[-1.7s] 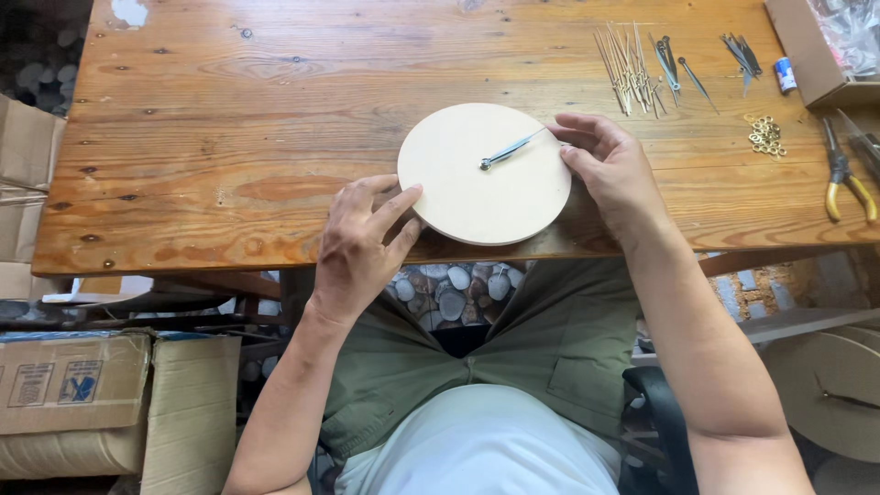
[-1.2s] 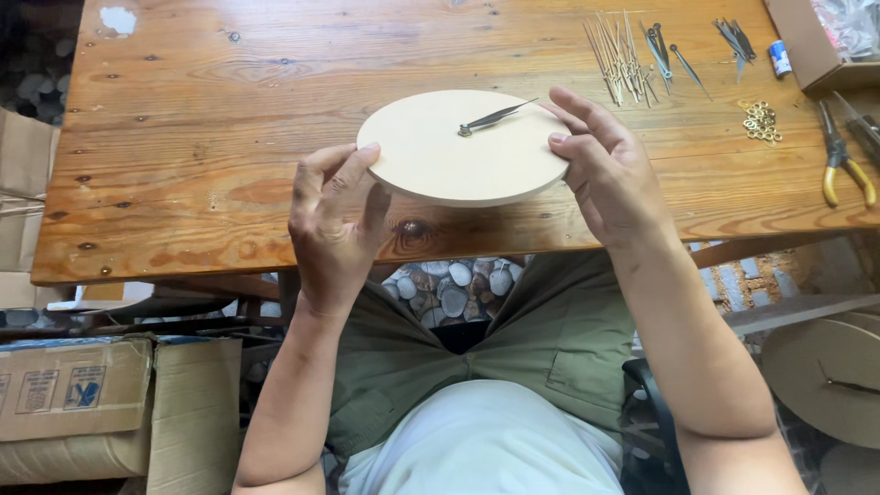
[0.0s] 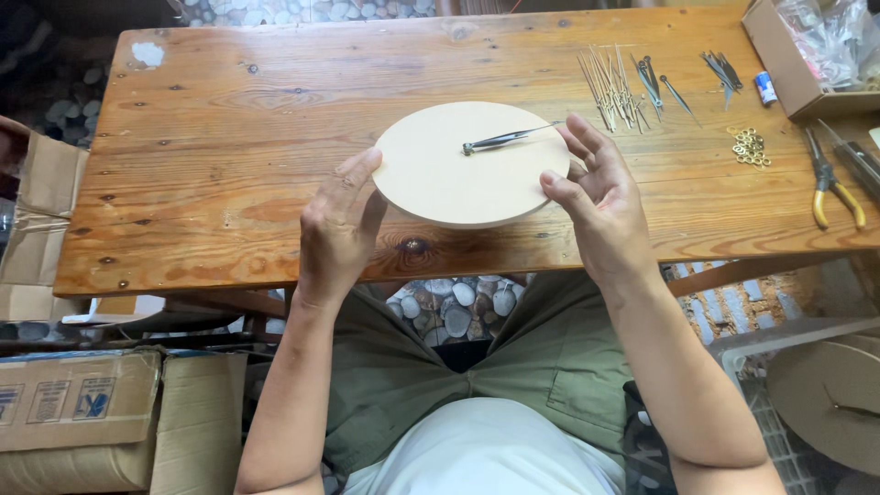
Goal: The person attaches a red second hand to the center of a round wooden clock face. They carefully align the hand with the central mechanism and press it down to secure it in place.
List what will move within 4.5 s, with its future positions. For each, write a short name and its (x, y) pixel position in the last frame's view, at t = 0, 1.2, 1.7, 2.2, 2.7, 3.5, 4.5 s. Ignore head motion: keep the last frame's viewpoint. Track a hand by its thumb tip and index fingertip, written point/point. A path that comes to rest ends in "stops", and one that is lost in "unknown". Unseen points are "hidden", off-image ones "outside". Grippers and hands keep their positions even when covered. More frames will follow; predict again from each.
round wooden clock face with black hands: (470, 162) (479, 183) stops
left hand: (385, 189)/(386, 155) (441, 198)/(439, 193) (471, 198)/(470, 192) (472, 197)/(463, 199) stops
right hand: (548, 179)/(575, 119) (538, 182)/(549, 138) (492, 205)/(488, 195) (496, 200)/(492, 188) stops

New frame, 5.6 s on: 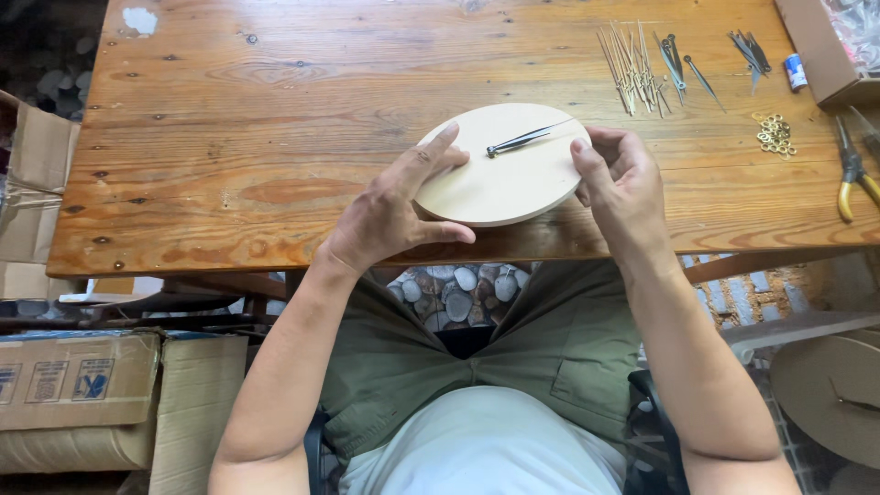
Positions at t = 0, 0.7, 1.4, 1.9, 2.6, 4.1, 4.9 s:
left hand: (470, 249)/(455, 128) (455, 237)/(469, 165) (474, 191)/(477, 173) (486, 158)/(459, 130) (488, 159)/(458, 127) (445, 156)/(430, 129) (365, 182)/(343, 156)
right hand: (577, 144)/(581, 134) (583, 172)/(589, 154) (559, 196)/(584, 159) (555, 200)/(580, 166) (548, 203)/(570, 170) (619, 170)/(623, 170) (648, 149)/(655, 151)

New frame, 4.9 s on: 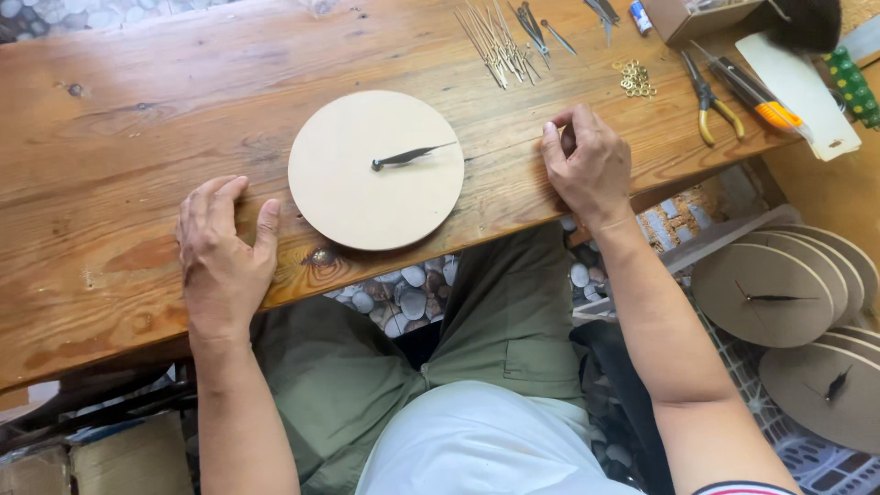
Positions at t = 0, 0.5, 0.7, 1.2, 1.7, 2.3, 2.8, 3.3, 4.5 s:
round wooden clock face with black hands: (375, 169) (375, 169) (375, 169) (375, 169) (391, 178) (401, 175) stops
left hand: (275, 207)/(246, 184) (281, 202)/(243, 173) (287, 199)/(249, 167) (382, 260)/(303, 150) (369, 246)/(318, 160) stops
right hand: (549, 126)/(556, 127) (554, 135)/(561, 136) (558, 137)/(564, 141) (498, 98)/(487, 97) (466, 122)/(456, 118) (470, 122)/(460, 116) (648, 70)/(649, 71) (672, 78)/(676, 80) (594, 49)/(600, 53)

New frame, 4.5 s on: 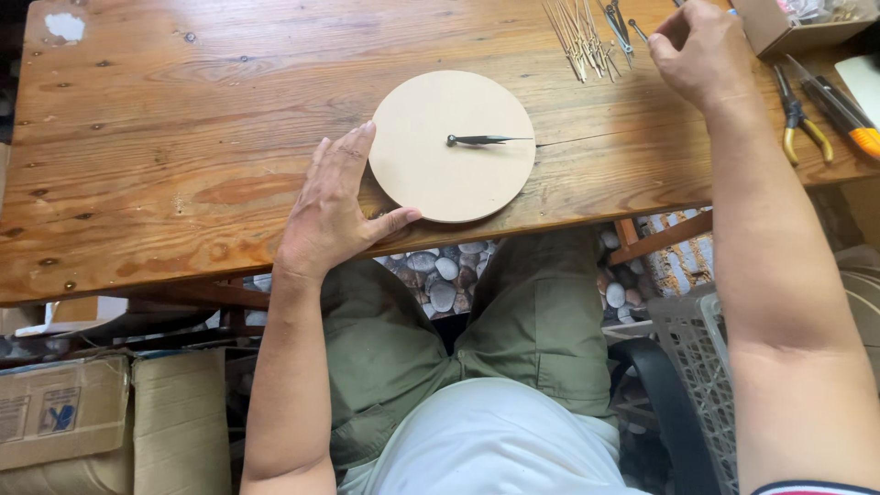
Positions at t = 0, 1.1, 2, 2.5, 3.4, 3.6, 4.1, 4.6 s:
left hand: (419, 217)/(371, 126) (419, 218)/(372, 128) (419, 218)/(372, 129) (418, 218)/(373, 130) (418, 218)/(377, 136) (417, 217)/(377, 136) (412, 208)/(371, 129) (465, 149)/(448, 110)
right hand: (656, 37)/(662, 41) (570, 45)/(579, 43) (585, 34)/(587, 39) (587, 26)/(592, 30) (598, 28)/(605, 30) (601, 29)/(606, 32) (588, 14)/(588, 25) (494, 96)/(494, 94)

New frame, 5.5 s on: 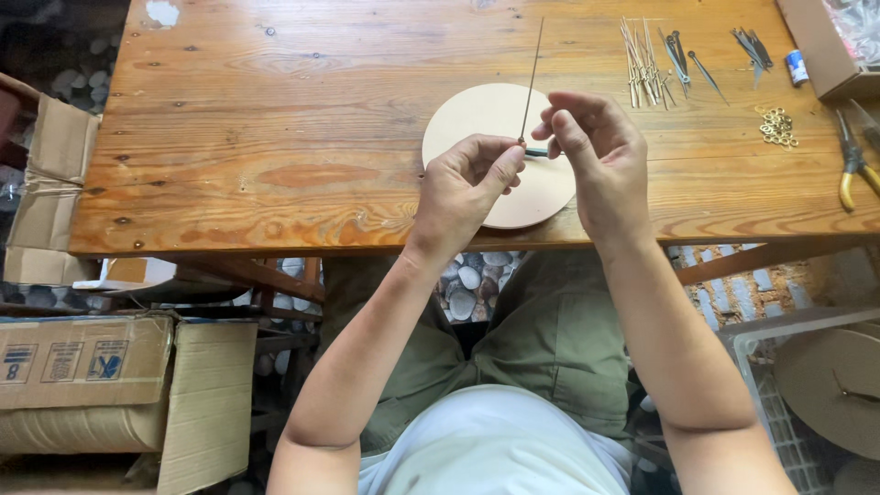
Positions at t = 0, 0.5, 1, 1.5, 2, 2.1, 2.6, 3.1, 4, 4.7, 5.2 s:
thin red second hand: (531, 85) (544, 125) (534, 133) (531, 132) (530, 138) (529, 139) (527, 152) (514, 136) (543, 125) (510, 136) (509, 131)
left hand: (522, 151)/(522, 146) (472, 149)/(482, 138) (464, 139)/(479, 133) (456, 137)/(473, 132) (453, 135)/(471, 136) (459, 136)/(472, 137) (496, 141)/(504, 146) (503, 158)/(501, 111) (513, 233)/(487, 196) (486, 129)/(496, 125) (478, 128)/(490, 130)
right hand: (557, 117)/(556, 96) (578, 132)/(588, 94) (558, 121)/(569, 129) (563, 128)/(572, 128) (581, 131)/(585, 131) (583, 139)/(584, 135) (521, 160)/(523, 154) (540, 149)/(534, 144) (556, 138)/(554, 128) (519, 141)/(524, 128) (510, 140)/(526, 130)

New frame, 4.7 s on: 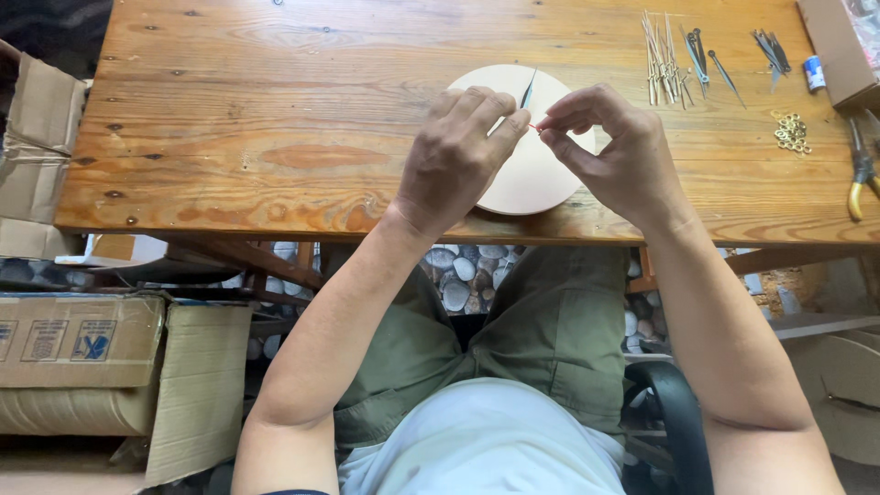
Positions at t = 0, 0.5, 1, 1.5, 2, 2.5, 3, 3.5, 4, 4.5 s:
thin red second hand: (533, 127) (534, 122) (529, 124) (523, 127) (521, 123) (525, 129) (523, 129) (523, 130) (523, 129) (514, 130)
left hand: (509, 118)/(521, 115) (502, 116)/(515, 119) (506, 119)/(514, 119) (525, 131)/(521, 121) (508, 129)/(508, 130) stops
right hand: (542, 133)/(549, 119) (533, 131)/(551, 122) (535, 124)/(548, 127) (529, 124)/(540, 129) (542, 123)/(537, 121) (541, 127)/(540, 129) (539, 127)/(541, 132) (539, 126)/(540, 131) (539, 127)/(538, 131) (528, 134)/(521, 129)

